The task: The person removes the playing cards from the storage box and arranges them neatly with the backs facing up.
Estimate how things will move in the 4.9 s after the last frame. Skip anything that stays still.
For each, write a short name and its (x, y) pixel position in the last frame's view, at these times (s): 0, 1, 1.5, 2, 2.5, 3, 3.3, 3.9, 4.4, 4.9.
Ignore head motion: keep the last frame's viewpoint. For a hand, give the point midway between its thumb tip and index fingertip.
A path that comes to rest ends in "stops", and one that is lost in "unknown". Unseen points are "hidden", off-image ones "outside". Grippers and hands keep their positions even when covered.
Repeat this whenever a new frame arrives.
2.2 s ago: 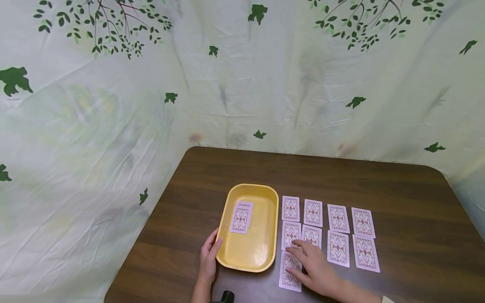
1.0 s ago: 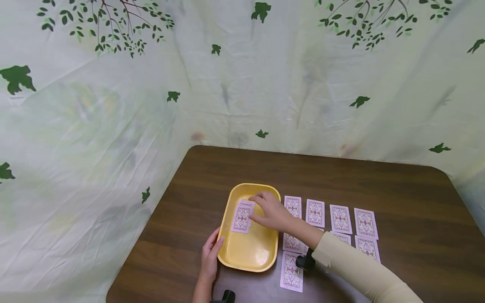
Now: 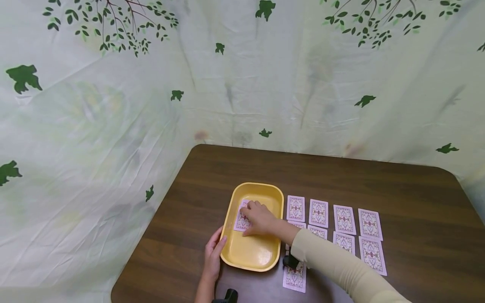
pink patterned playing card: (243, 219) (244, 218) (244, 219) (243, 218) (243, 216) (251, 210) (270, 200) (315, 214) (329, 247) (322, 274)
right hand: (235, 224) (235, 221) (234, 220) (234, 223) (230, 223) (239, 214) (255, 204) (299, 215) (312, 248) (306, 274)

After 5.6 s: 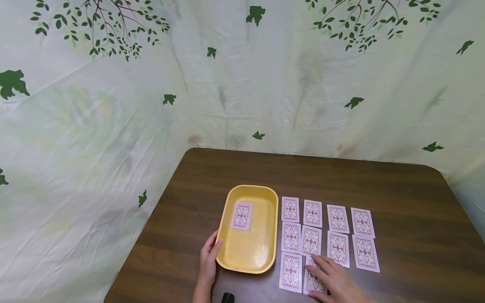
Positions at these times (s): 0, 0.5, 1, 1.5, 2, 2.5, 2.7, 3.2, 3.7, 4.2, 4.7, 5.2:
right hand: (299, 280) (299, 283) (299, 283) (300, 278) (299, 221) (258, 207) (244, 214) (232, 223) stops

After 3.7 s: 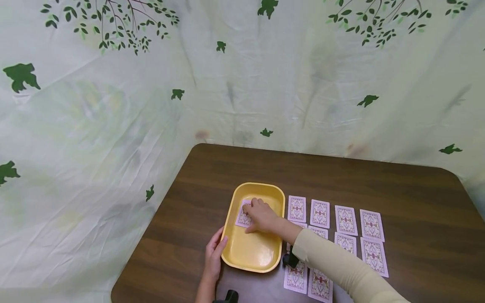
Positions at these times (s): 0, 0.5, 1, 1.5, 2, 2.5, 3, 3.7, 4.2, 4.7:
pink patterned playing card: (246, 214) (245, 215) (246, 214) (245, 214) (245, 209) (261, 200) (294, 208) (345, 260) (349, 287) (351, 293)
right hand: (238, 222) (237, 220) (237, 217) (235, 219) (233, 214) (248, 203) (278, 208) (328, 263) (329, 285) (332, 291)

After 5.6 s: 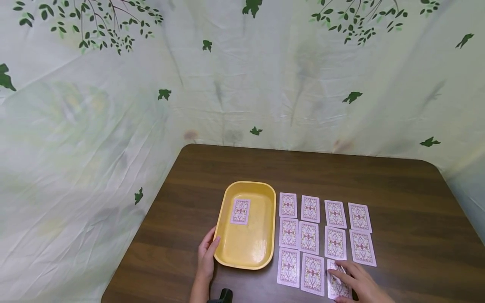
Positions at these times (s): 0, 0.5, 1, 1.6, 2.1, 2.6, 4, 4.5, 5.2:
right hand: (322, 285) (320, 243) (283, 205) (241, 207) (230, 208) (228, 211) (230, 215) (226, 215) (229, 211)

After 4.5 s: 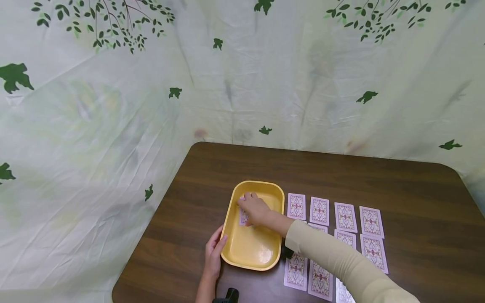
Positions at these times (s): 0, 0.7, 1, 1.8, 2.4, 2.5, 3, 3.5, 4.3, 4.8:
pink patterned playing card: (245, 212) (248, 208) (258, 200) (343, 219) (367, 253) (370, 261) (379, 286) (378, 292) (378, 292) hidden
right hand: (235, 215) (237, 211) (246, 204) (326, 222) (349, 255) (350, 263) (357, 286) (358, 295) (360, 299) unknown

